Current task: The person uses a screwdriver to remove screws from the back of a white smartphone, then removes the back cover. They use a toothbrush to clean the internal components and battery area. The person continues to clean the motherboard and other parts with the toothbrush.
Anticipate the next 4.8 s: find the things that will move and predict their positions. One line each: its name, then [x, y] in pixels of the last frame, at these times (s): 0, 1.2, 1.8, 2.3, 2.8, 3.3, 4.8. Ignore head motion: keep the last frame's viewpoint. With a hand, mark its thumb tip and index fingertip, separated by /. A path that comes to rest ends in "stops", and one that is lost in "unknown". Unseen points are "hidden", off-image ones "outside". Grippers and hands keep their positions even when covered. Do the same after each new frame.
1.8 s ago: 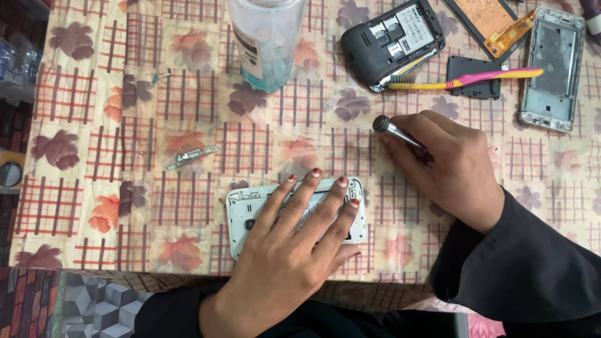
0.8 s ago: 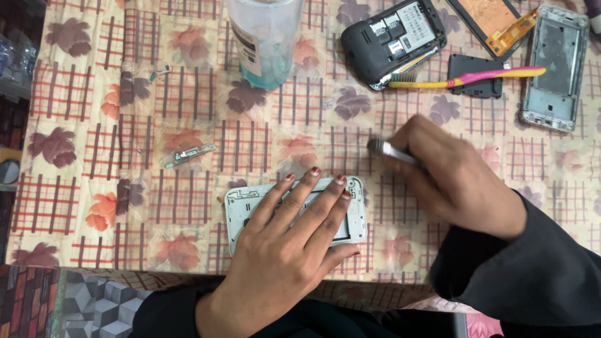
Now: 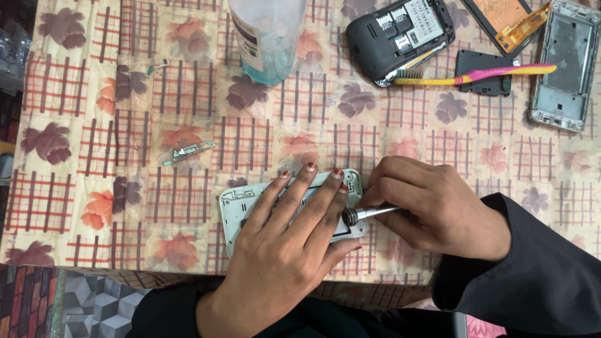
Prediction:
white smartphone: [292, 215] [295, 213] [308, 222] stops
silver precision screwdriver: [377, 211] [446, 211] [436, 223] [437, 227] [437, 227] [416, 251] [432, 243]
left hand: [357, 248]/[338, 196] [354, 247]/[343, 194] [363, 261]/[355, 215] [362, 261]/[357, 216] [362, 262]/[355, 215] [365, 261]/[357, 211] [361, 256]/[365, 227]
right hand: [373, 218]/[371, 202] [449, 231]/[424, 197] [438, 245]/[418, 212] [437, 248]/[421, 215] [445, 247]/[428, 216] [445, 273]/[457, 254] [420, 253]/[441, 258]

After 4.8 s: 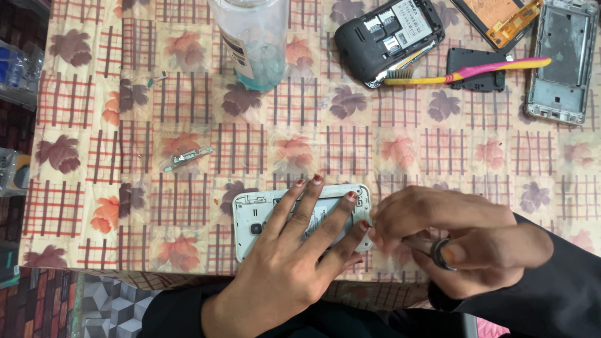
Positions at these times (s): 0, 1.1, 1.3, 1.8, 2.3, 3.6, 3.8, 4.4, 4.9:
white smartphone: [302, 223] [302, 223] [307, 193] [304, 193] [324, 185] [336, 218] [336, 218] [335, 217] [342, 220]
silver precision screwdriver: [417, 243] [429, 207] [451, 180] [448, 183] [446, 173] [466, 188] [461, 203] [419, 188] [417, 192]
left hand: [355, 257]/[359, 229] [349, 250]/[352, 230] [350, 253]/[352, 236] [304, 227]/[303, 215] [325, 260]/[332, 240] unknown
right hand: [408, 253]/[424, 258] [437, 228]/[480, 174] [439, 195]/[488, 149] [436, 204]/[471, 195] [447, 180]/[503, 141] [461, 197]/[482, 171] [458, 214]/[447, 200] [425, 193]/[483, 163] [414, 193]/[472, 175]

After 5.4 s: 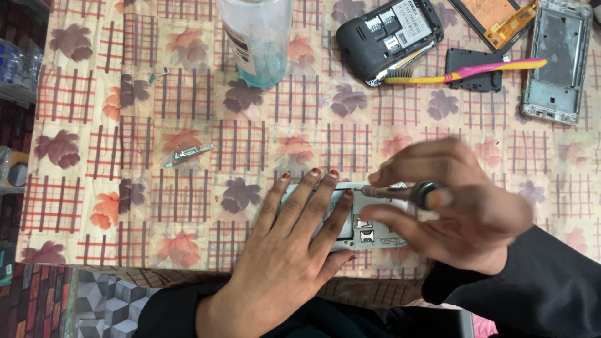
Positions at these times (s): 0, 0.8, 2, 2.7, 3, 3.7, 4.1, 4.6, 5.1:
silver precision screwdriver: [397, 192] [398, 187] [398, 181] [406, 175] [412, 173] [414, 166] [382, 160] [401, 131] [445, 129]
left hand: [352, 259]/[344, 198] [351, 259]/[344, 199] [353, 258]/[345, 198] [353, 259]/[345, 197] [352, 258]/[345, 198] [352, 259]/[343, 196] [354, 258]/[342, 202] [353, 258]/[344, 199] [350, 266]/[352, 216]
right hand: [386, 204]/[439, 180] [375, 199]/[432, 172] [392, 202]/[445, 157] [404, 182]/[451, 153] [404, 179]/[441, 156] [397, 186]/[450, 159] [374, 195]/[359, 175] [380, 162]/[377, 147] [427, 143]/[416, 120]

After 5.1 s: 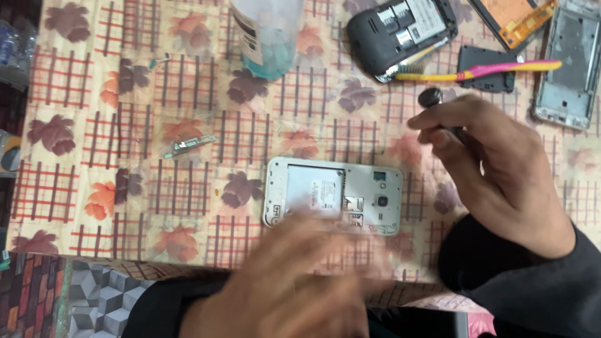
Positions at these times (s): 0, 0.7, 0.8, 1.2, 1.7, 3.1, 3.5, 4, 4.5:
silver precision screwdriver: [454, 128] [415, 152] [416, 154] [416, 157] [429, 156] [439, 230] [451, 254] [454, 244] [453, 233]
left hand: [351, 264]/[355, 213] [335, 242]/[330, 191] [335, 240]/[330, 190] [338, 237]/[332, 189] [338, 243]/[329, 197] [344, 243]/[334, 198] [347, 240]/[333, 196] [362, 258]/[361, 211] [379, 269]/[369, 237]
right hand: [435, 141]/[426, 117] [418, 155]/[406, 110] [419, 156]/[408, 112] [416, 157]/[405, 114] [426, 157]/[419, 115] [448, 246]/[479, 225] [505, 262]/[501, 267] [515, 281]/[518, 256] [492, 249]/[509, 249]

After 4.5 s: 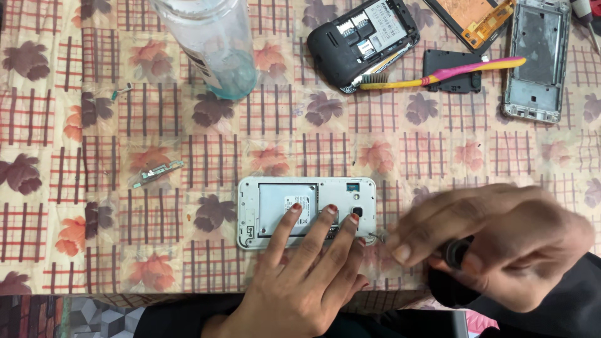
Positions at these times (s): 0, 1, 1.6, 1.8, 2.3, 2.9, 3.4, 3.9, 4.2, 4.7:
white smartphone: [307, 212] [307, 212] [307, 212] [307, 212] [307, 212] [307, 212] [307, 212] [307, 212] [310, 215] [293, 220]
silver precision screwdriver: [424, 245] [417, 241] [418, 236] [419, 236] [418, 236] [418, 239] [474, 159] [441, 152] [453, 154] [440, 184]
left hand: [363, 282]/[350, 250] [361, 277]/[353, 248] [360, 275]/[352, 247] [361, 275]/[352, 247] [360, 277]/[352, 247] [360, 275]/[351, 248] [360, 273]/[351, 248] [358, 272]/[357, 240] [355, 273]/[345, 229] [298, 282]/[302, 258]
right hand: [462, 260]/[479, 258] [424, 259]/[462, 257] [437, 253]/[462, 244] [439, 251]/[466, 236] [442, 252]/[465, 242] [434, 247]/[465, 226] [462, 169]/[530, 136] [447, 153]/[498, 128] [454, 158]/[503, 134] [452, 189]/[490, 150]

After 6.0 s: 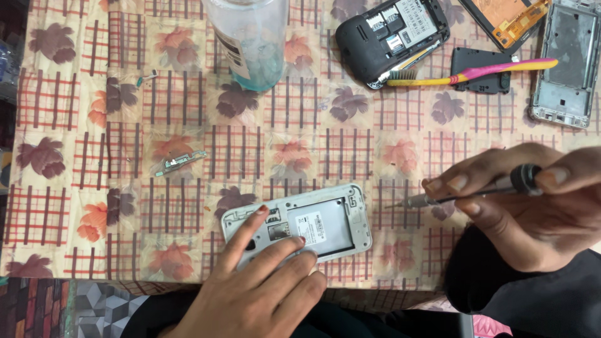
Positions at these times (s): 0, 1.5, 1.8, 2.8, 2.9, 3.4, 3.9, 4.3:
silver precision screwdriver: [466, 192] [437, 214] [435, 219] [435, 204] [435, 203] [437, 210] [437, 218] [433, 217]
left hand: [313, 292]/[310, 282] [346, 258]/[325, 252] [348, 261]/[324, 249] [351, 261]/[354, 230] [352, 262]/[354, 230] [359, 266]/[355, 227] [371, 272]/[359, 224] [370, 271]/[358, 226]
right hand: [474, 203]/[531, 166] [449, 229]/[471, 198] [444, 235]/[477, 217] [443, 216]/[505, 185] [441, 219]/[508, 187] [448, 220]/[512, 195] [448, 234]/[497, 213] [441, 241]/[507, 211]

